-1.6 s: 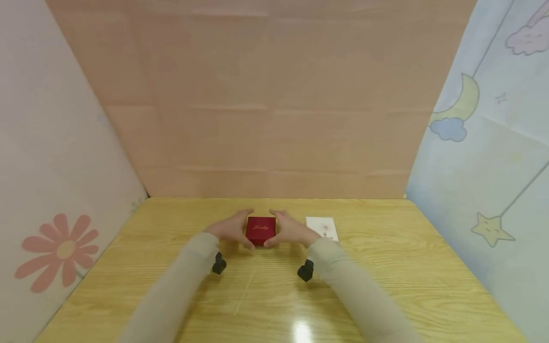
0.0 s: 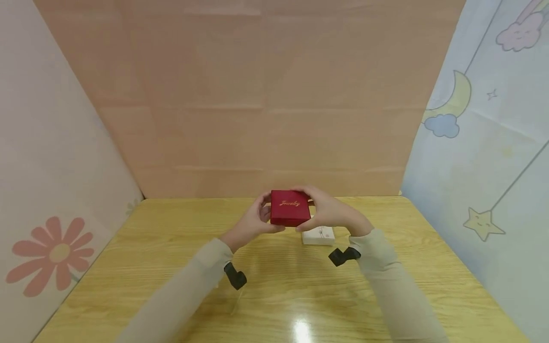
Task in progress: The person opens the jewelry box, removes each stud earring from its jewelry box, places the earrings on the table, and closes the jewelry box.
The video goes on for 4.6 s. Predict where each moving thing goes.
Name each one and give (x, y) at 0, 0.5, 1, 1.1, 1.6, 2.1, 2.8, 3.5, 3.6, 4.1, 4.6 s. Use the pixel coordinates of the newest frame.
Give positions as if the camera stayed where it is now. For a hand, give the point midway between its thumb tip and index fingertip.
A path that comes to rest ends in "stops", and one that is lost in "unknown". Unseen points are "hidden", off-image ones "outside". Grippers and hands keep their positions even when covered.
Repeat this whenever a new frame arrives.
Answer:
red jewelry box base with black insert: (289, 225) (290, 234) (288, 235) (287, 235) (286, 233) (287, 236) (288, 236) (288, 237) (288, 237) (288, 236) (293, 228)
red jewelry box lid with gold lettering: (290, 207) (290, 217) (292, 218) (292, 218) (293, 216) (293, 220) (295, 219) (295, 221) (295, 221) (292, 221) (304, 213)
left hand: (285, 210) (286, 223) (288, 223) (288, 222) (290, 222) (290, 225) (292, 223) (291, 225) stops
right hand: (296, 211) (299, 221) (293, 219) (292, 220) (292, 218) (292, 222) (294, 221) (294, 221) (294, 220) (293, 220) (306, 210)

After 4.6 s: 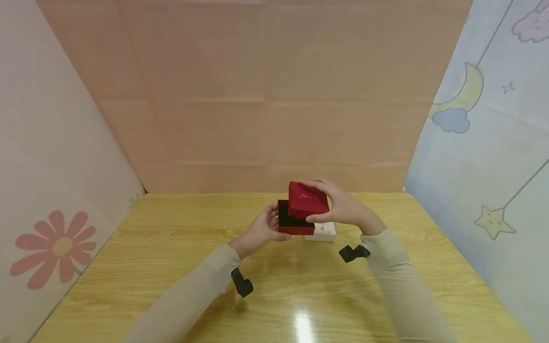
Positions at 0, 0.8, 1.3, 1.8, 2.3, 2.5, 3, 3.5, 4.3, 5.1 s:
red jewelry box base with black insert: (295, 221) (296, 219) (295, 219) (294, 219) (295, 220) (294, 221) (288, 241) (286, 254) (283, 259) (282, 259)
red jewelry box lid with gold lettering: (307, 200) (363, 212) (363, 225) (364, 227) (372, 230) stops
small silver stud earring: hidden (301, 217) (301, 217) (300, 217) (300, 218) (299, 218) (293, 240) (290, 253) stops
small silver stud earring: hidden (290, 217) (289, 217) (288, 217) (288, 218) (288, 218) (283, 238) (281, 251) (278, 256) (277, 256)
left hand: (293, 221) (292, 224) (290, 224) (290, 224) (290, 225) (290, 225) (284, 244) (282, 260) (277, 266) (276, 266)
right hand: (308, 202) (360, 211) (360, 225) (360, 226) (347, 211) (338, 211) (328, 215) (330, 217) stops

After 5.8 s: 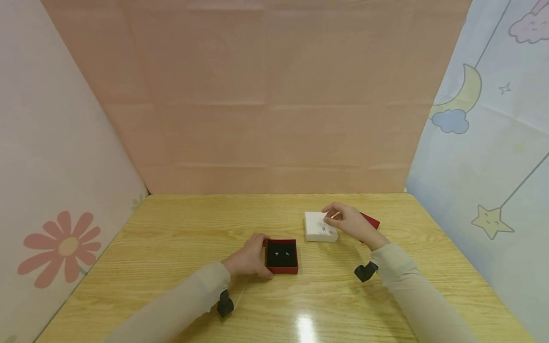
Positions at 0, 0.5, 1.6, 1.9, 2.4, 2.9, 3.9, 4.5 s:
small silver stud earring: (287, 253) (287, 253) (286, 254) (286, 254) (286, 253) (286, 253) (298, 236) (304, 258)
right hand: (328, 219) (320, 222) (289, 259) (289, 259) (290, 259) (290, 259) (304, 241) (310, 261)

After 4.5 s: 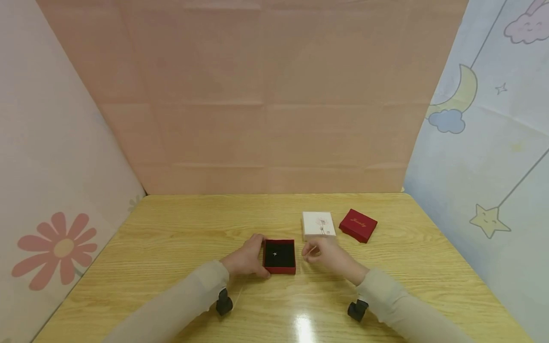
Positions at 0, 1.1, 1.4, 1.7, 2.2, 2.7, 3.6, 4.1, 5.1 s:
right hand: (309, 261) (307, 267) (308, 267) (307, 267) (304, 255) (285, 250) (277, 258) stops

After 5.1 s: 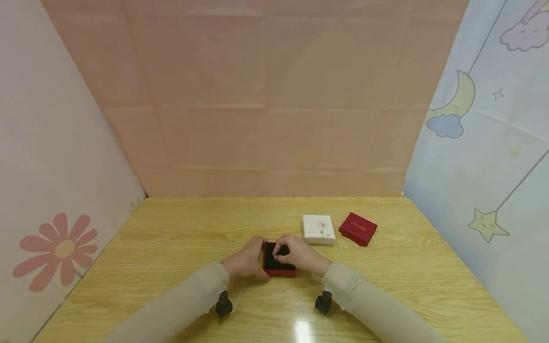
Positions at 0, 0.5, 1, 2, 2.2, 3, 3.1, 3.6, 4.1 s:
small silver stud earring: (274, 255) (285, 246) (311, 254) (307, 266) stops
right hand: (278, 261) (290, 251) (315, 258) (313, 273) stops

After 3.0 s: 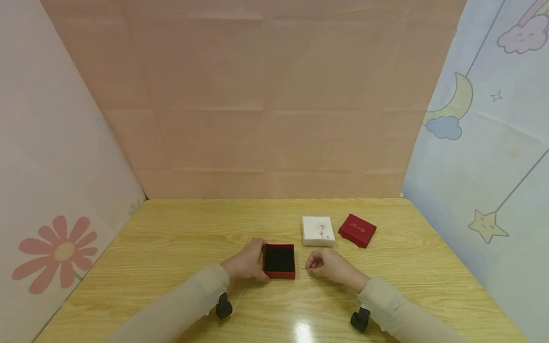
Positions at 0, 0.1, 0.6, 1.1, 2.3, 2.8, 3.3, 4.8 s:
red jewelry box base with black insert: (279, 261) (279, 261) (279, 261) (279, 261) (279, 261) (277, 238) stops
left hand: (273, 266) (273, 266) (273, 265) (273, 266) (273, 266) (272, 243) stops
right hand: (312, 274) (312, 274) (312, 275) (312, 275) (315, 261) (316, 262) (317, 261) (359, 227)

